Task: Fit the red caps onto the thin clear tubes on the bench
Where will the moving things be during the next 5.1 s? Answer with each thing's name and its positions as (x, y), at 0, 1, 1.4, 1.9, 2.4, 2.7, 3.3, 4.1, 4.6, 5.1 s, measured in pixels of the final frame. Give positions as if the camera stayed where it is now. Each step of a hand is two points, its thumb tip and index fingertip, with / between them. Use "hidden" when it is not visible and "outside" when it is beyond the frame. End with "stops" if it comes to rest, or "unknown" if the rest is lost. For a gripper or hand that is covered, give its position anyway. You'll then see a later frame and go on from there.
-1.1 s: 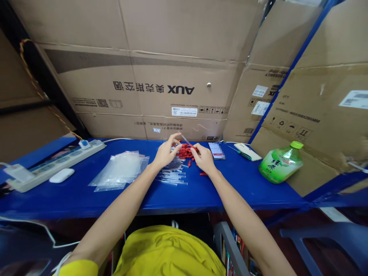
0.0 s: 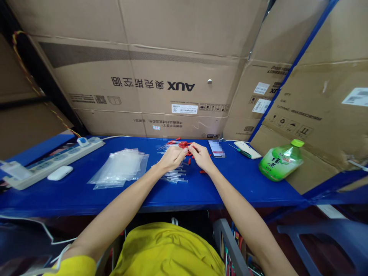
left hand: (187, 149)/(181, 162) (191, 155)/(187, 163) (191, 160)/(185, 167) (183, 151)/(182, 150) (174, 153)/(179, 154) (174, 156)/(174, 158) (172, 148)/(174, 149) (177, 151)/(180, 147) (180, 146)/(182, 142) (175, 137)/(181, 141)
right hand: (188, 146)/(191, 153) (193, 141)/(195, 148) (215, 134)/(214, 142) (197, 151)/(198, 151) (193, 148)/(194, 148) (177, 153)/(178, 153) (183, 149)/(183, 149) (183, 151)/(184, 150) (183, 144)/(182, 143) (180, 141)/(183, 144)

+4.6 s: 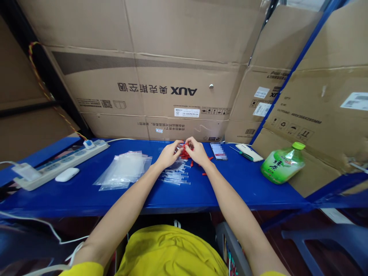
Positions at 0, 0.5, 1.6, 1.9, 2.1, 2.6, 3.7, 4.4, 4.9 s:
red cap: (185, 146) (181, 142) (184, 143) (183, 143) (184, 141) (177, 142) (176, 141) stops
left hand: (183, 149)/(185, 144) (178, 139)/(184, 143) (185, 148)/(187, 147) (186, 148)/(187, 148) (184, 144)/(183, 143) (182, 143)/(180, 143) (175, 136)/(172, 146) (173, 134)/(171, 144) (171, 134)/(171, 143)
right hand: (186, 146)/(185, 145) (183, 144)/(185, 146) (187, 139)/(190, 149) (186, 141)/(189, 151) (187, 140)/(185, 145) (183, 145)/(181, 147) (179, 145)/(182, 149) stops

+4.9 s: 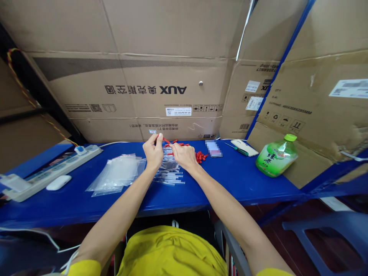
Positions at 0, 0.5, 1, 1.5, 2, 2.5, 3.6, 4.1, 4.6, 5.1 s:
left hand: (162, 135)/(162, 144) (161, 135)/(162, 143) (162, 134)/(162, 144) (170, 139)/(172, 141) (172, 146)/(174, 148) (175, 147)/(177, 150) (177, 148)/(180, 150) (176, 150)/(179, 153) (179, 147)/(178, 152) (181, 148)/(177, 156)
right hand: (171, 146)/(175, 150) (171, 146)/(175, 150) (171, 146)/(175, 150) (177, 144)/(178, 145) (176, 145)/(178, 143) (178, 141)/(181, 154) (182, 139)/(184, 152) (179, 140)/(180, 154) (181, 140)/(183, 151) (182, 140)/(189, 148)

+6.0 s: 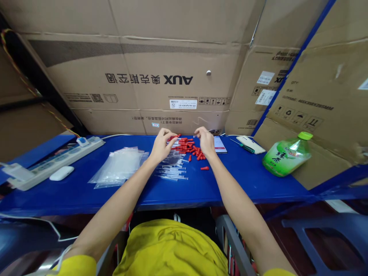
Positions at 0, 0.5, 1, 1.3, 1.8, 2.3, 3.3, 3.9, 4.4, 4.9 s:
thin clear tube: hidden hidden hidden hidden hidden hidden (196, 137) (196, 137) (197, 137) (180, 131)
red cap: hidden hidden hidden hidden hidden hidden (185, 144) (186, 144) (187, 143) (171, 139)
left hand: (177, 138)/(177, 137) (163, 135)/(163, 135) (166, 138)/(161, 138) (175, 142)/(171, 142) (177, 145)/(178, 144) (178, 149)/(180, 146) (186, 147)/(181, 151) (186, 148)/(179, 155) (186, 147)/(178, 154) (172, 143)/(165, 153)
right hand: (201, 129)/(196, 135) (172, 156)/(171, 153) (173, 159)/(173, 158) (175, 154)/(176, 151) (194, 139)/(195, 139) (200, 144)/(202, 147) (188, 132)/(191, 146) (190, 129)/(194, 143) (193, 126)/(196, 141) (226, 120)/(220, 130)

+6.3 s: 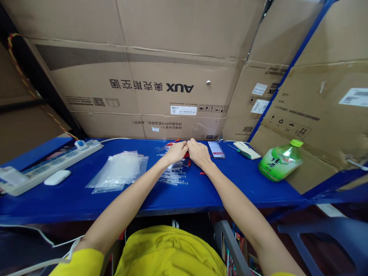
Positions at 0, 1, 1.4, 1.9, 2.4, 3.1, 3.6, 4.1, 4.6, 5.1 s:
left hand: (186, 146)/(188, 149) (188, 150)/(187, 151) (187, 151)/(188, 154) (187, 151)/(189, 154) (192, 156)/(184, 161) (191, 146)/(183, 155) (192, 143)/(183, 152) (190, 144)/(181, 153) (186, 139)/(179, 148) (189, 150)/(189, 154)
right hand: (188, 146)/(188, 147) (191, 141)/(192, 149) (192, 142)/(194, 150) (193, 142)/(194, 149) (193, 144)/(194, 155) (201, 137)/(199, 146) (201, 136)/(198, 145) (200, 137)/(198, 146) (197, 136)/(197, 138) (193, 138)/(195, 153)

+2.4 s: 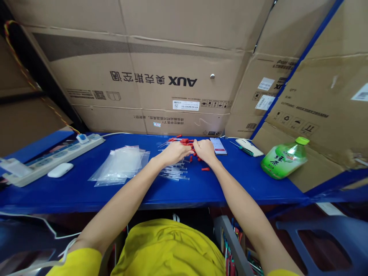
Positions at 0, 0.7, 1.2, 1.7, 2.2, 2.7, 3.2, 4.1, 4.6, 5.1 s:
red cap: hidden hidden hidden hidden hidden (192, 141) (186, 140) (191, 142) (176, 136) (165, 131)
left hand: (193, 152)/(186, 157) (193, 142)/(185, 151) (194, 139)/(185, 148) (192, 140)/(183, 149) (189, 135)/(181, 144) (191, 146)/(191, 150) (189, 148)/(191, 151) (197, 150)/(190, 157) (186, 138)/(185, 144) (166, 130)/(168, 129)
right hand: (195, 140)/(196, 151) (203, 133)/(201, 142) (203, 132)/(200, 141) (202, 133)/(200, 142) (199, 132)/(199, 134) (195, 134)/(197, 149) (193, 136)/(192, 150) (195, 135)/(202, 147) (211, 128)/(208, 141) (180, 152)/(181, 147)

